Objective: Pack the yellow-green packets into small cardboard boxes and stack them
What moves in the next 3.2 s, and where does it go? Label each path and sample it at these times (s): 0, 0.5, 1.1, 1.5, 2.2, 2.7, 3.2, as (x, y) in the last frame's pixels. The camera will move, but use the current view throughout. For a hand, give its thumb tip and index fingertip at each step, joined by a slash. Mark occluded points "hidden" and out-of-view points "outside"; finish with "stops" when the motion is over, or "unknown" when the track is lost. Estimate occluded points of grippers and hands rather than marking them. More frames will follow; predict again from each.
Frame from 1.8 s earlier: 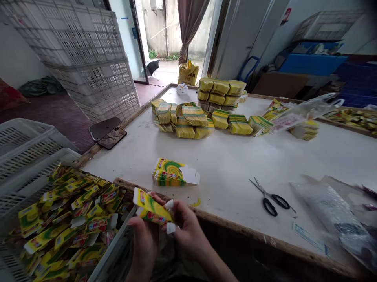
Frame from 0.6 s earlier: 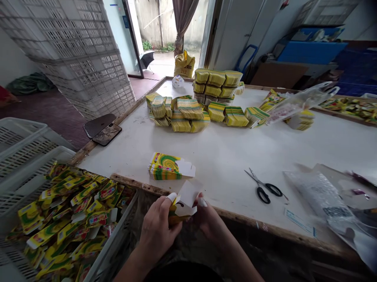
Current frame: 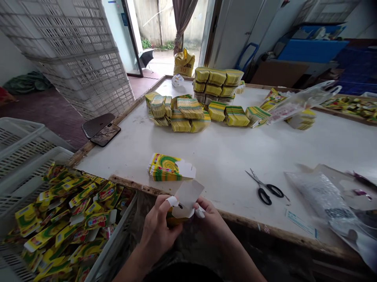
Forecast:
yellow-green cardboard box: (171, 165) (171, 165) (171, 165) (171, 165) (166, 162) (134, 210) (158, 202)
left hand: (178, 217)/(174, 201) (182, 224)/(179, 202) (171, 216)/(172, 196) (173, 217)/(173, 198) (128, 204)/(128, 200) (112, 212)/(140, 192) (152, 201)/(154, 198)
right hand: (194, 204)/(187, 206) (182, 212)/(176, 202) (189, 209)/(184, 187) (191, 216)/(180, 207) (181, 174)/(174, 164) (153, 233)/(155, 206) (176, 205)/(173, 204)

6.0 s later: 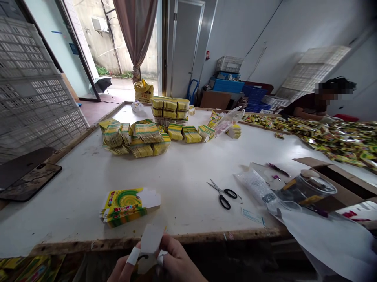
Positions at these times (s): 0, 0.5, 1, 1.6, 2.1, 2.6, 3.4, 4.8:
yellow-green cardboard box: (147, 252) (144, 251) (146, 266) (147, 263) (143, 264) (134, 263) outside outside
yellow-green cardboard box: (130, 201) (130, 201) (130, 201) (130, 201) (130, 201) (130, 201) (124, 200) (135, 269)
right hand: (151, 255)/(144, 246) (155, 262)/(148, 254) (146, 273)/(138, 264) (143, 280)/(136, 240) (153, 267)/(137, 242) (147, 265)/(138, 260) (145, 207)/(136, 195) (146, 274)/(137, 279)

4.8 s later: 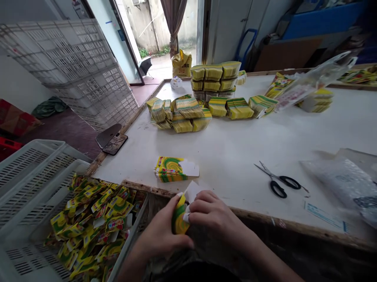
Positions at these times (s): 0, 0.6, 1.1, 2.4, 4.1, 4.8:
yellow-green cardboard box: (183, 213) (190, 213) (195, 210) (186, 206) hidden hidden
yellow-green cardboard box: (176, 167) (176, 167) (176, 167) (176, 167) (175, 202) (176, 226)
left hand: (188, 234)/(183, 194) (195, 219)/(178, 195) (193, 218)/(189, 206) (181, 215)/(180, 195) (161, 202)/(183, 187) (175, 231)/(174, 190)
right hand: (191, 220)/(185, 220) (193, 204)/(190, 208) (195, 215)/(188, 207) (197, 211)/(185, 193) (185, 226)/(180, 201) (191, 217)/(185, 220)

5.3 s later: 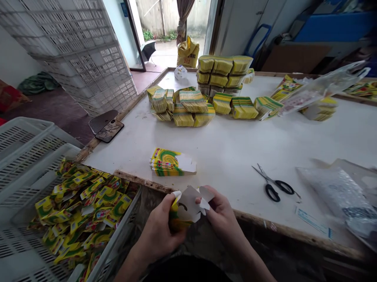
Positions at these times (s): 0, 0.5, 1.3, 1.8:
yellow-green cardboard box: (185, 209) (184, 204) (186, 201) (180, 210)
left hand: (182, 226)/(179, 195) (183, 216)/(175, 193) (179, 217)/(179, 191) (176, 221)/(179, 199)
right hand: (194, 198)/(196, 199) (198, 203)/(192, 204) (195, 204)/(187, 184) (193, 216)/(184, 212)

